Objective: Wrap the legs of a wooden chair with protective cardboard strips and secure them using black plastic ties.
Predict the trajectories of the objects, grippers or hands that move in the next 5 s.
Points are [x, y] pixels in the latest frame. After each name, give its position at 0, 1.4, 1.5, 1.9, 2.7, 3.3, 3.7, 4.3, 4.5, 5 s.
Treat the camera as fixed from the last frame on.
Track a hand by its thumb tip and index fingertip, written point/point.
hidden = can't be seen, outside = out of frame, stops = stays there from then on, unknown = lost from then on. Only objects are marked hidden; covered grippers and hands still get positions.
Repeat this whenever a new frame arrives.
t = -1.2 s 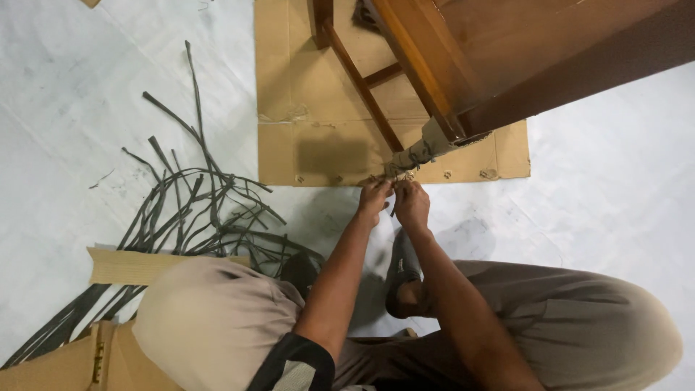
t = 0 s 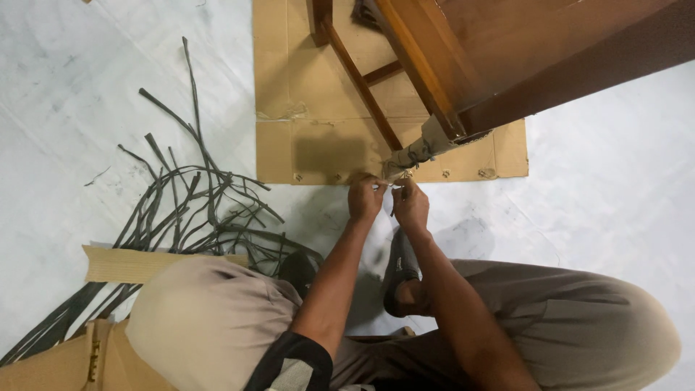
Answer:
black plastic tie: [392, 187] [406, 183] [406, 182] [401, 188] [397, 190] [393, 186] stops
left hand: [384, 187]/[383, 184] [377, 176]/[376, 178] [377, 177]/[375, 178] [394, 196]/[392, 194] [392, 199]/[394, 194] [380, 183]/[377, 179] [392, 181]/[388, 180] [389, 181]/[391, 189] [391, 180]/[390, 186] [389, 185]/[390, 180]
right hand: [395, 191]/[397, 187] [420, 180]/[425, 185] [418, 181]/[423, 186] [392, 199]/[394, 200] [397, 184]/[401, 190] [397, 185]/[396, 186] stops

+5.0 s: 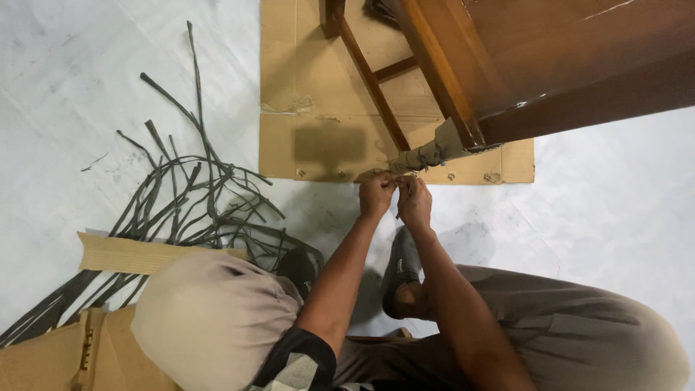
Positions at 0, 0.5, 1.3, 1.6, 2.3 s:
black plastic tie: [396, 181] [406, 179] [408, 179] [410, 176] [418, 175]
left hand: [395, 182]/[396, 177] [390, 173]/[392, 172] [394, 176]/[392, 176] [390, 181]/[390, 183] [381, 180]/[380, 179]
right hand: [401, 184]/[400, 182] [412, 185]/[416, 182] [415, 179]/[420, 178] [434, 174]/[430, 176] [517, 149]/[503, 146]

